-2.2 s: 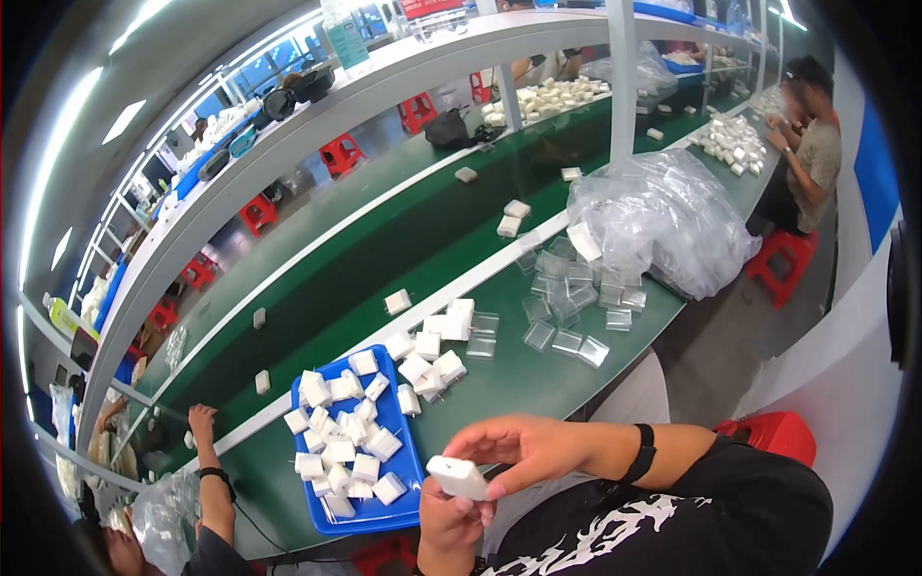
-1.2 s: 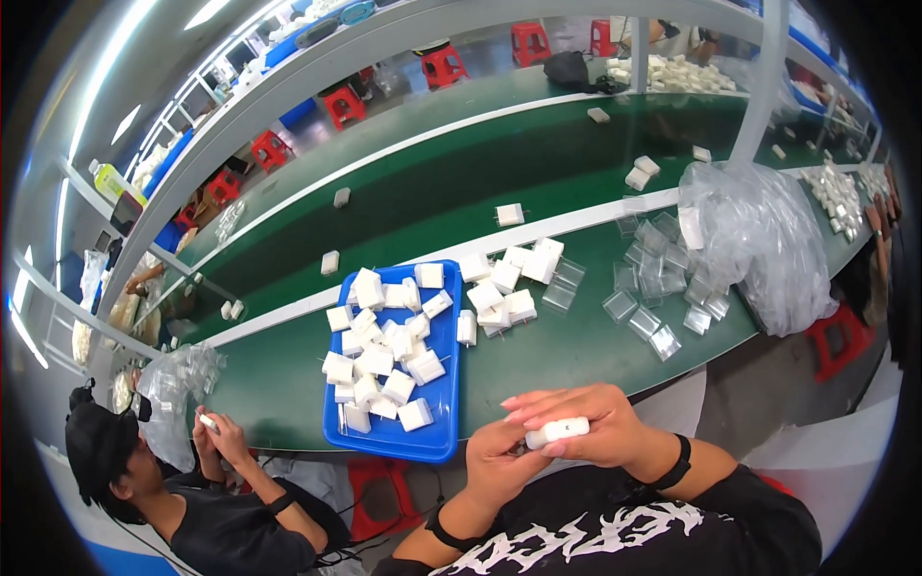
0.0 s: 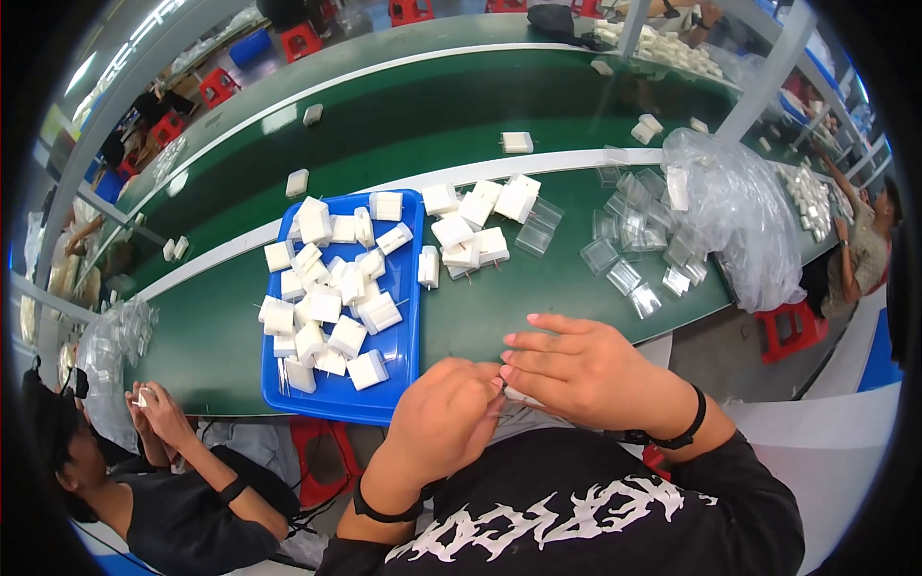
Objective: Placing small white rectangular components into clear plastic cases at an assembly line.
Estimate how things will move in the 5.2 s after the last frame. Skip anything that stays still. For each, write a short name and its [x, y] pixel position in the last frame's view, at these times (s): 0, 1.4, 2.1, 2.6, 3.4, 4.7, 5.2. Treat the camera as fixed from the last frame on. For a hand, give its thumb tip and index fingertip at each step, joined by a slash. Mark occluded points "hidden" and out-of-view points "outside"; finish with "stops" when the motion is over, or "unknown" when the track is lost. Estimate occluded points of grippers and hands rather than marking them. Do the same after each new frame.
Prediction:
white charger plug: [516, 393] [510, 400] [529, 388] [527, 384] [524, 397] [531, 408] [545, 414]
clear plastic case: hidden [489, 404] [509, 395] [497, 395] [520, 399] [527, 411] [537, 415]
left hand: [494, 401]/[498, 386] [517, 428]/[496, 380] [518, 415]/[512, 392] [512, 418]/[494, 359] [522, 420]/[518, 379] [524, 430]/[526, 387] [537, 433]/[539, 398]
right hand: [528, 390]/[510, 373] [531, 417]/[516, 400] [539, 391]/[519, 370] [548, 395]/[532, 376] [549, 404]/[537, 392] [565, 418]/[544, 378] [574, 423]/[569, 399]

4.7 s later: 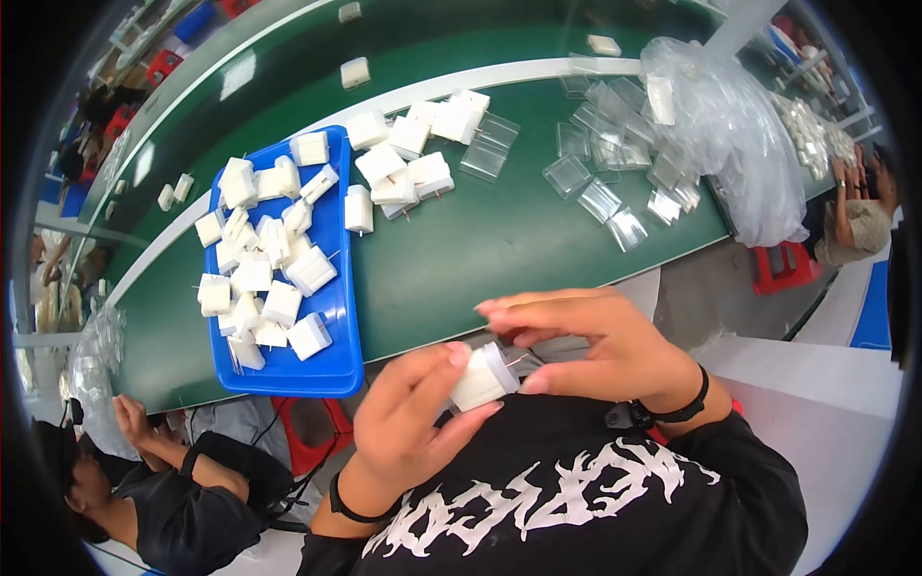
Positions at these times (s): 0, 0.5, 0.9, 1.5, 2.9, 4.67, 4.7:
white charger plug: [483, 377] [530, 371] [577, 343] [577, 259] [656, 343] [675, 333] [677, 335]
clear plastic case: [477, 380] [521, 373] [572, 345] [575, 267] [658, 351] [676, 338] [678, 340]
left hand: [481, 397]/[470, 355] [494, 403]/[494, 360] [513, 393]/[517, 358] [491, 283]/[537, 284] [561, 411]/[537, 313] [572, 388]/[559, 313] [571, 388]/[561, 313]
right hand: [525, 388]/[495, 341] [538, 392]/[526, 368] [551, 386]/[552, 368] [567, 312]/[589, 233] [573, 402]/[564, 301] [588, 366]/[593, 299] [589, 368]/[593, 302]

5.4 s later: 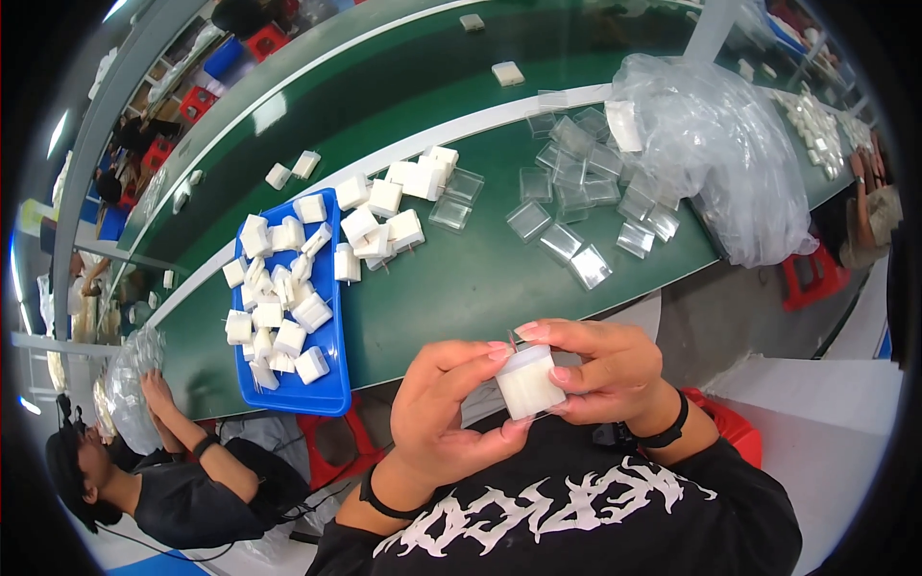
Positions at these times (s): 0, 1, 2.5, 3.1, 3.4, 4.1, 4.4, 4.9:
white charger plug: [529, 382] [505, 371] [623, 59] stops
clear plastic case: [530, 386] [505, 369] [623, 59] stops
white charger plug: [278, 176] [278, 176] [278, 176] [278, 176] [289, 145] [325, 368] [375, 383] [440, 418]
clear plastic case: hidden hidden hidden hidden [316, 417] [322, 378] [340, 393] [385, 425]
left hand: [522, 409]/[499, 351] [478, 407]/[444, 348] [460, 400]/[443, 359] [347, 404]/[329, 371] [334, 418]/[315, 380] [353, 388]/[325, 334] [378, 398]/[326, 346] [371, 445]/[368, 387]
right hand: [544, 401]/[546, 379] [482, 380]/[475, 346] [504, 148]/[479, 112] [319, 131]/[333, 106] [342, 145]/[341, 114] [344, 416]/[319, 342] [372, 413]/[344, 368] [425, 428]/[413, 414]

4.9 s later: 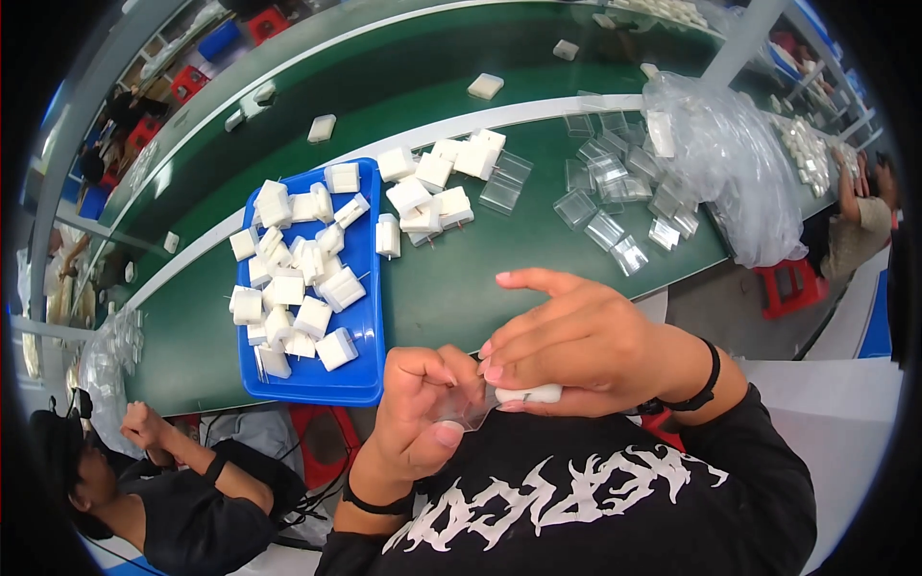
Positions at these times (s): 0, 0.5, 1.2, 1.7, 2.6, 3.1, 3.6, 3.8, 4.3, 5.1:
white charger plug: [527, 392] [516, 398] [513, 392] [510, 388] [538, 391] [547, 379] [532, 378] [534, 366] [525, 353] [520, 379]
clear plastic case: [467, 405] [468, 404] [480, 383] [483, 400] [509, 404] [514, 400] [487, 390] [494, 383] [498, 369] [511, 380]
left hand: [455, 428]/[441, 363] [484, 417]/[450, 380] [509, 392]/[475, 358] [519, 414]/[480, 376] [535, 429]/[516, 381] [533, 418]/[514, 385] [526, 402]/[465, 321] [518, 409]/[491, 335] [515, 396]/[487, 337] [502, 397]/[515, 368]
right hand: [516, 403]/[510, 386] [516, 404]/[507, 387] [514, 371]/[486, 347] [533, 405]/[521, 394] [569, 405]/[556, 408] [572, 406]/[551, 386] [557, 383]/[539, 365] [557, 400]/[543, 387] [540, 362]/[523, 319] [548, 389]/[536, 361]

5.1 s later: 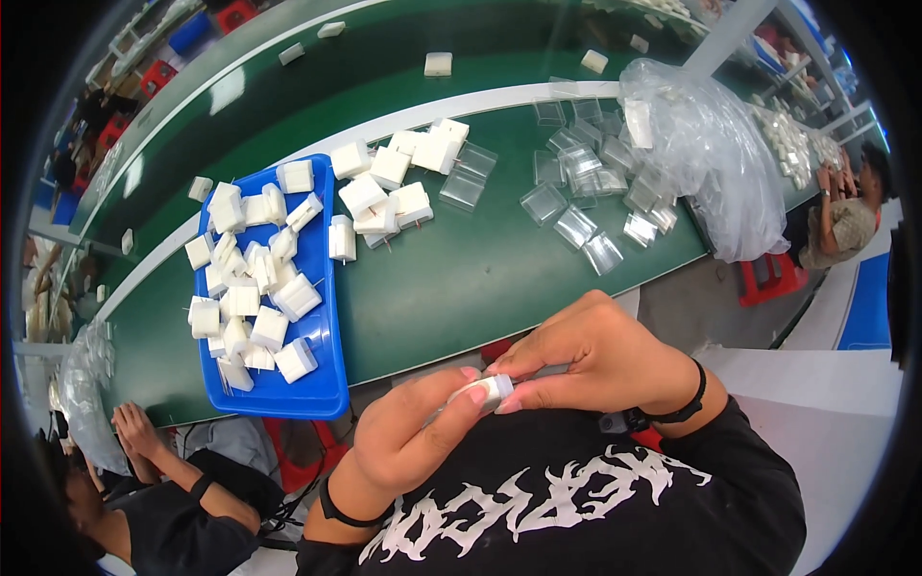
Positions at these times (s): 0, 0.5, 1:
white charger plug: [486, 392] [494, 405] [456, 381]
clear plastic case: [475, 395] [486, 406] [447, 385]
left hand: [468, 409]/[478, 384] [471, 421]/[490, 399] [467, 408]/[440, 349]
right hand: [515, 403]/[501, 374] [520, 424]/[512, 399] [523, 405]/[503, 361]

